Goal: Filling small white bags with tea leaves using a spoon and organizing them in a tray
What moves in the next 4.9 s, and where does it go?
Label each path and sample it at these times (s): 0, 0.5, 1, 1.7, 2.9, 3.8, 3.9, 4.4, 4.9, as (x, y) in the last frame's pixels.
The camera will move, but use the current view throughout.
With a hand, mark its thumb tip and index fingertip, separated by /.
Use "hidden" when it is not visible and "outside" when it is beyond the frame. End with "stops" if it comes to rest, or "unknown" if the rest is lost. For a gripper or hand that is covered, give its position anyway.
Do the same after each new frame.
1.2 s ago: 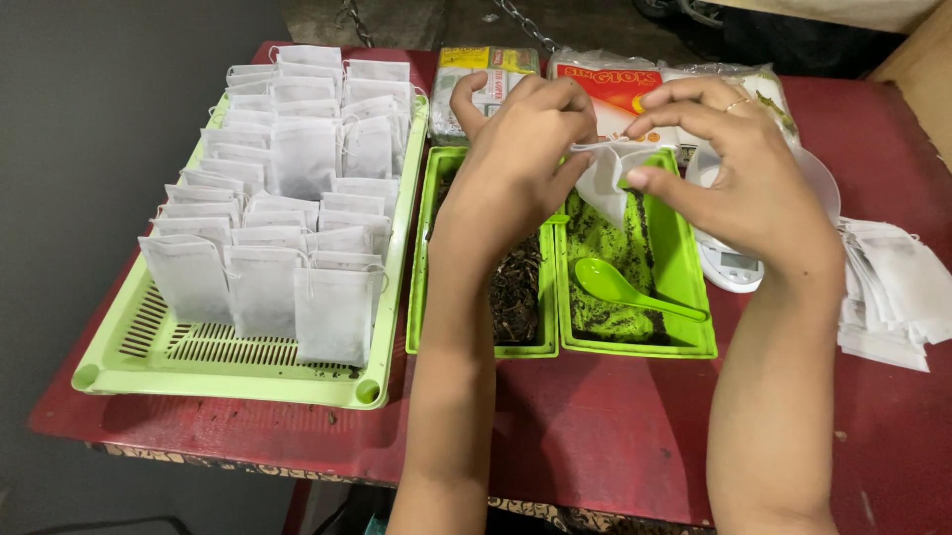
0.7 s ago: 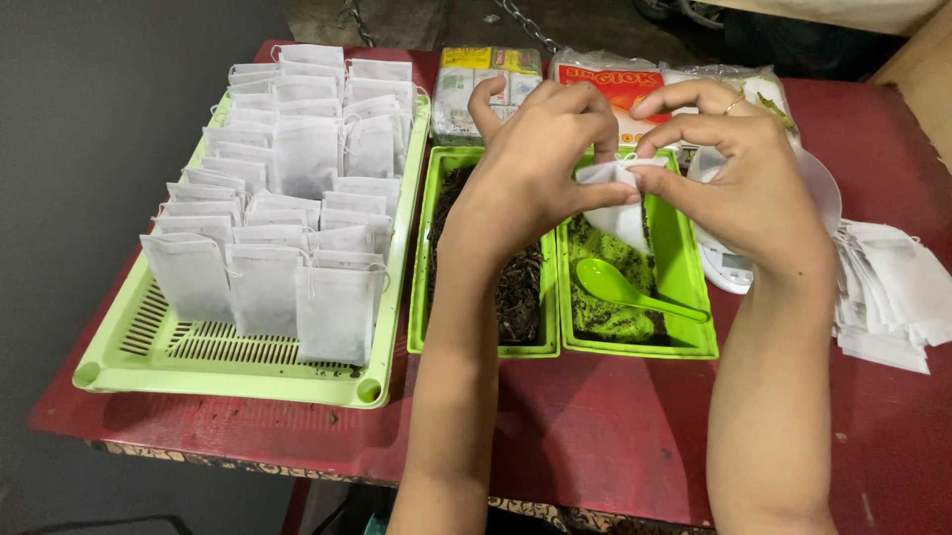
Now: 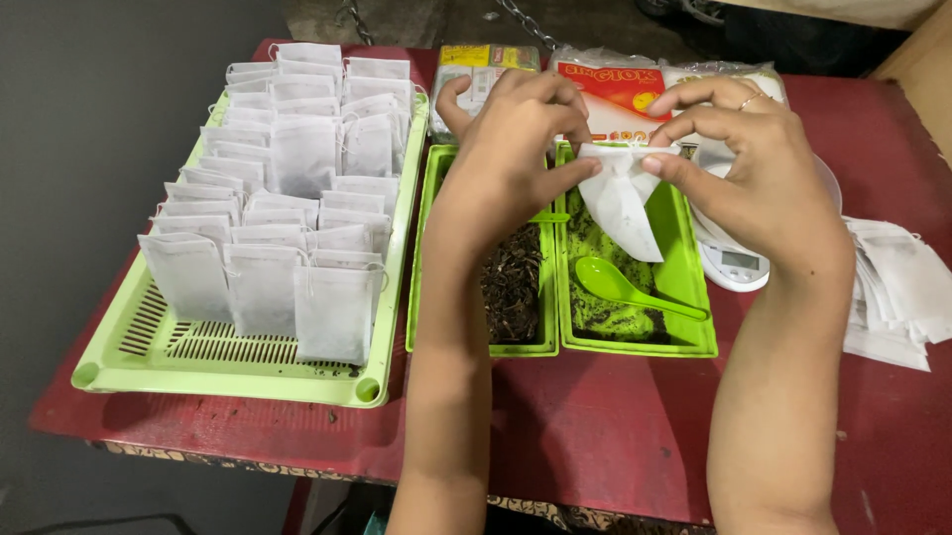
small white tea bag: (623, 196) (641, 153) (625, 172) (620, 178) (492, 170) (465, 159) (464, 154) (434, 141) (431, 131)
green plastic spoon: (546, 217) (546, 217) (546, 217) (546, 217) (546, 217) (489, 220) (486, 220) (516, 234) (500, 229)
left hand: (599, 171)/(584, 155) (617, 159)/(606, 133) (580, 161)/(574, 154) (669, 208)/(619, 126) (487, 211)/(469, 185) (453, 189)/(441, 200) (456, 180)/(446, 185) (437, 169)/(428, 176) (432, 160)/(427, 158)
right hand: (644, 158)/(652, 155) (649, 144)/(659, 135) (658, 164)/(662, 154) (645, 147)/(656, 139) (560, 223)/(585, 225) (509, 213)/(509, 203) (510, 220)/(509, 208) (581, 236)/(567, 212) (540, 223)/(533, 212)

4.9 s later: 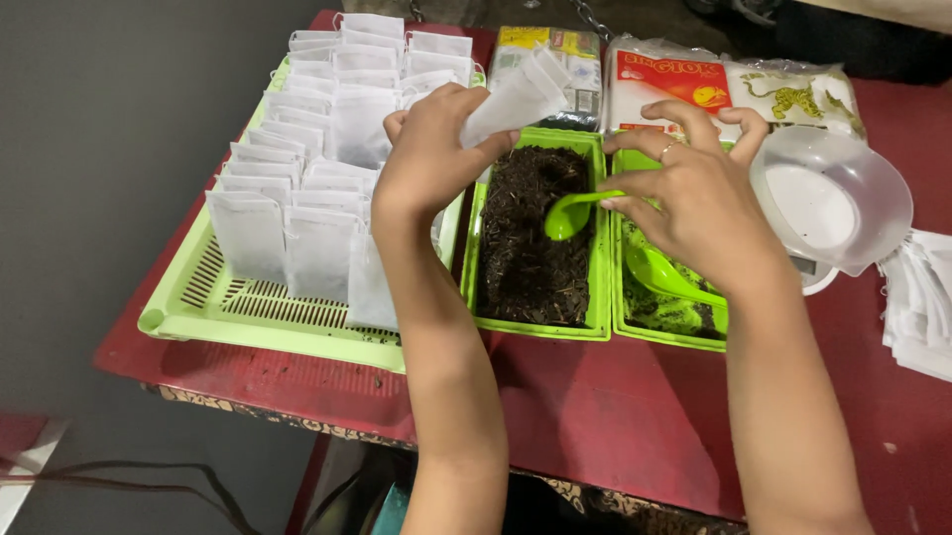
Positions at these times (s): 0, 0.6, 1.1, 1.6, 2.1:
green plastic spoon: (588, 204) (574, 205) (579, 215) (584, 224) (607, 193)
left hand: (510, 134)/(502, 133) (512, 132)/(495, 140) (525, 131)/(511, 136) (520, 136)/(510, 141) (516, 150)/(504, 152)
right hand: (610, 206)/(602, 194) (581, 211)/(578, 209) (598, 194)/(596, 205) (610, 196)/(597, 210) (643, 159)/(631, 171)

